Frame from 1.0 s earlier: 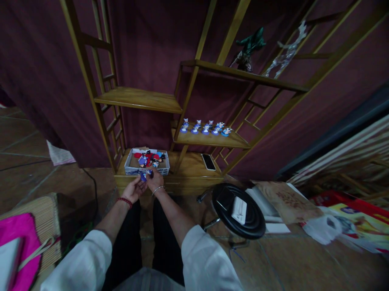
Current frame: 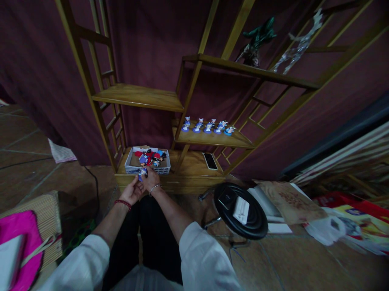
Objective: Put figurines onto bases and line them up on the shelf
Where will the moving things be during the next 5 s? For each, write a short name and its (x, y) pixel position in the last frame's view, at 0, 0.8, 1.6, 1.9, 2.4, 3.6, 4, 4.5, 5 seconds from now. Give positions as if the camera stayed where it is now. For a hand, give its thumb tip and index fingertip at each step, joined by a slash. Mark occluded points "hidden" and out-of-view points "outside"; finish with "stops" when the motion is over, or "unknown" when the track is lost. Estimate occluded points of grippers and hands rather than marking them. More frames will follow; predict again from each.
small white and dark cat figurine: (143, 171) (146, 169) stops

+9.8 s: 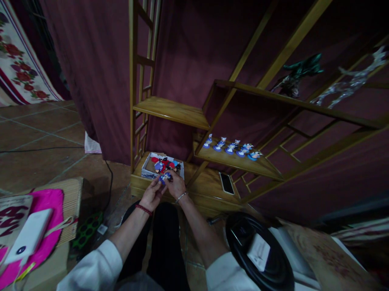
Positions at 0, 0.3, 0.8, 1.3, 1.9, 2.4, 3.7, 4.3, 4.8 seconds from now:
small white and dark cat figurine: (167, 176) (167, 177) (168, 177) (169, 173) (174, 171) (182, 172) (205, 172) (215, 165) (220, 157)
round purple figurine base: (162, 180) (163, 181) (164, 182) (165, 178) (171, 175) (180, 176) (203, 176) (214, 169) (218, 161)
left hand: (162, 182)/(160, 176) (162, 183)/(161, 177) (162, 184)/(162, 178) (164, 180)/(163, 174) (170, 177)/(169, 172) (179, 179)/(177, 171) (204, 178)/(202, 173) (213, 171)/(210, 167) (218, 164)/(214, 159)
right hand: (166, 179)/(164, 173) (166, 180)/(164, 174) (167, 181)/(163, 174) (169, 179)/(168, 168) (172, 179)/(173, 173) (180, 180)/(181, 175) (202, 180)/(203, 172) (214, 173)/(214, 165) (217, 165)/(218, 158)

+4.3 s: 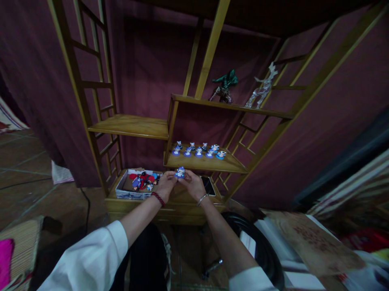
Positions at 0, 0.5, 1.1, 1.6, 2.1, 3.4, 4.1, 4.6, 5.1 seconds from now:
small white and dark cat figurine: (181, 171) (183, 163) (183, 159) (181, 157) stops
round purple figurine base: (180, 175) (182, 167) (182, 163) (180, 161) stops
left hand: (179, 178)/(176, 174) (182, 169)/(178, 166) (178, 170)/(179, 162) (177, 170)/(179, 161) (178, 168)/(178, 161) (175, 169)/(178, 161) stops
right hand: (179, 179)/(179, 171) (182, 171)/(182, 164) (182, 165)/(182, 158) (179, 164)/(180, 157) stops

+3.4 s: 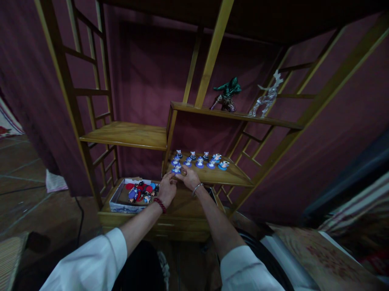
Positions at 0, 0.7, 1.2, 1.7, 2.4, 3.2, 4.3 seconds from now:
right hand: (176, 175)/(176, 168) (177, 176)/(177, 168) (176, 176)/(177, 166) (179, 175)/(178, 166) (179, 176)/(178, 167) (178, 176)/(178, 168) (181, 164)/(179, 158)

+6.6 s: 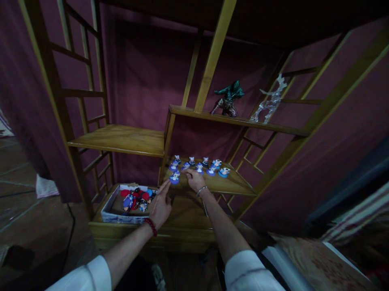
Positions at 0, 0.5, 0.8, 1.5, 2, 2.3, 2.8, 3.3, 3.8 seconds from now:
left hand: (167, 200)/(172, 181) (166, 199)/(171, 181) (166, 202)/(171, 182) (160, 212)/(168, 196) (149, 214)/(154, 203) (142, 218)/(147, 208) (133, 222)/(137, 214) (129, 219)/(136, 213) (131, 211)/(133, 214)
right hand: (188, 175)/(181, 172) (190, 176)/(182, 174) (190, 183)/(182, 181) (178, 198)/(168, 196) (159, 206)/(151, 205) (151, 210)/(143, 209) (141, 214)/(134, 212) (141, 212)/(134, 210) (138, 210)/(133, 208)

